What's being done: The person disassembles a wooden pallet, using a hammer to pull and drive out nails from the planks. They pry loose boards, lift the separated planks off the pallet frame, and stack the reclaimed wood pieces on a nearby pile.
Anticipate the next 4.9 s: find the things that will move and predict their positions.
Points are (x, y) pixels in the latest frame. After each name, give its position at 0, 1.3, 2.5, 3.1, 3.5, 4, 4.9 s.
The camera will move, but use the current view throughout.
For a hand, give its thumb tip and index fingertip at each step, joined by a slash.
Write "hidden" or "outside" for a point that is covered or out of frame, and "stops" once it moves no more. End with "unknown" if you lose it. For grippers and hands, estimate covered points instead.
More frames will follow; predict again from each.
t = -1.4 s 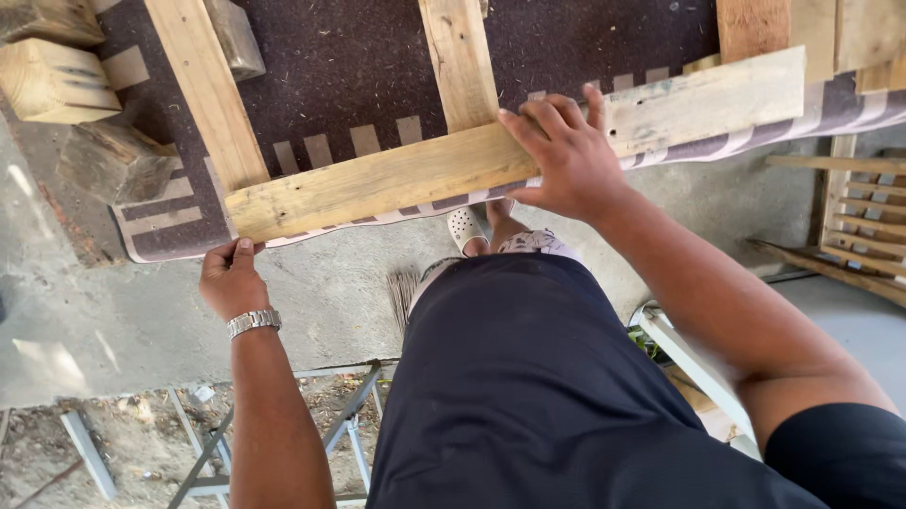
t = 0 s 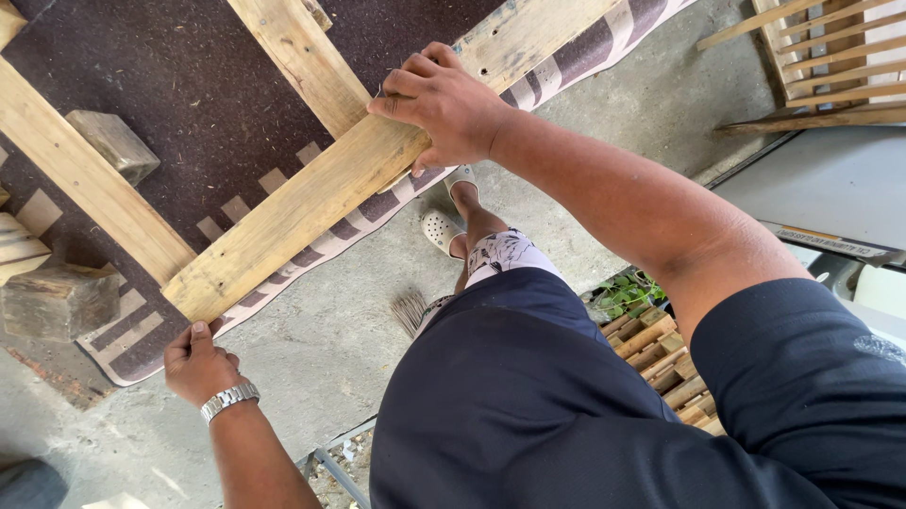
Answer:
wooden pallet frame: (365, 130) (369, 138) (375, 122) (347, 122) (336, 123) (339, 128) (334, 140)
left hand: (198, 322)/(199, 326) (208, 320)/(203, 314) (244, 325)/(201, 318) (259, 278)/(203, 303) (251, 284)/(196, 308) (257, 281)/(202, 305) (213, 299)/(203, 289)
right hand: (426, 172)/(368, 102) (422, 168)/(384, 109) (435, 150)/(398, 105) (439, 148)/(401, 97) (424, 153)/(386, 95) (415, 156)/(376, 98) (426, 145)/(376, 92)

